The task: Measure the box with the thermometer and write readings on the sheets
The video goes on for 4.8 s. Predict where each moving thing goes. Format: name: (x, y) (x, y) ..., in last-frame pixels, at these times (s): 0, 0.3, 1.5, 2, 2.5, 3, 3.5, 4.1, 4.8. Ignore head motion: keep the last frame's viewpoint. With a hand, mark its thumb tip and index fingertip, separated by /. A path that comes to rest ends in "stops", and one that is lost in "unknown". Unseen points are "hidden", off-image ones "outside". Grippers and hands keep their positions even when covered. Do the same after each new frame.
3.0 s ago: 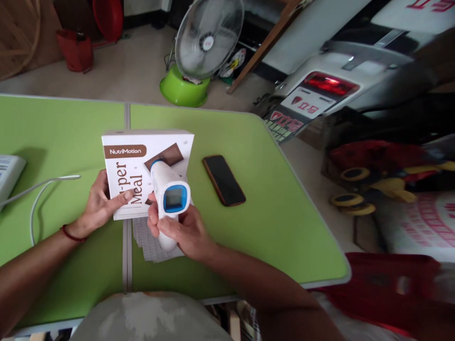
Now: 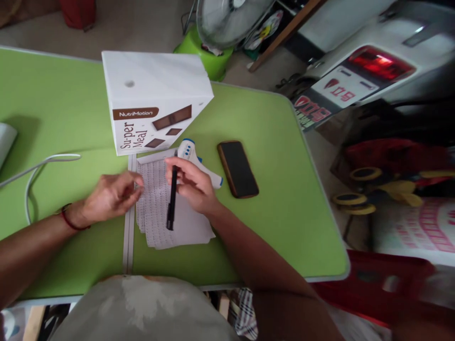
black pen: (172, 198) (201, 193) (191, 185) stops
left hand: (142, 190)/(141, 188) (151, 212)/(155, 198) (148, 207)/(146, 184) (150, 204)/(147, 183) stops
right hand: (170, 183)/(164, 166) (176, 174)/(160, 175) (168, 178)/(164, 179) (169, 177)/(165, 179) (169, 178)/(167, 180) (169, 178)/(167, 182) (170, 176)/(169, 178) (167, 179)/(165, 181) (169, 179)/(167, 183)

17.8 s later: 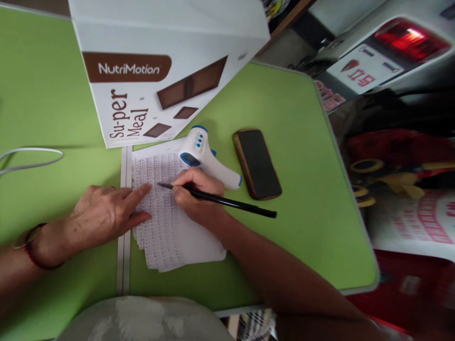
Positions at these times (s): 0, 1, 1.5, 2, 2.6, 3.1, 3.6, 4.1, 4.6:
white NutriMotion box: (160, 60) (160, 60) (160, 60) (161, 90) (163, 121) (164, 122) (165, 123) (168, 121) (169, 118)
white and blue infrared thermometer: (204, 155) (204, 155) (190, 150) (209, 140) (242, 174) (233, 166) (235, 168) (230, 167) (231, 169)
black pen: (218, 199) (206, 206) (172, 197) stops
left hand: (150, 213)/(147, 187) (146, 211)/(145, 188) (107, 134)/(69, 96) unknown
right hand: (176, 186)/(175, 192) (176, 181)/(167, 181) (191, 169)/(187, 147) (212, 162)/(211, 152) (188, 206)/(189, 182) (179, 191)/(180, 189) (181, 191)/(185, 194) (180, 190)/(183, 192) (177, 191)/(179, 187)

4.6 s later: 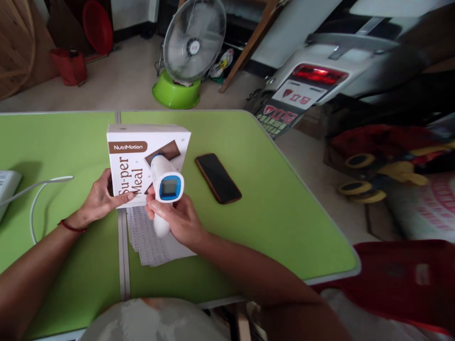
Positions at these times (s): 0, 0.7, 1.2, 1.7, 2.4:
white NutriMotion box: (146, 163) (143, 162) (134, 154) (125, 144) (119, 142)
white and blue infrared thermometer: (166, 189) (165, 187) (161, 187) (173, 181) (172, 177)
left hand: (135, 195)/(125, 177) (134, 194)/(124, 175) (129, 187)/(118, 171) (122, 180)/(105, 159) (120, 176)/(88, 147)
right hand: (145, 203)/(150, 201) (145, 202)/(149, 202) (147, 208)/(151, 201) (176, 193)/(185, 192) (162, 205)/(167, 200)

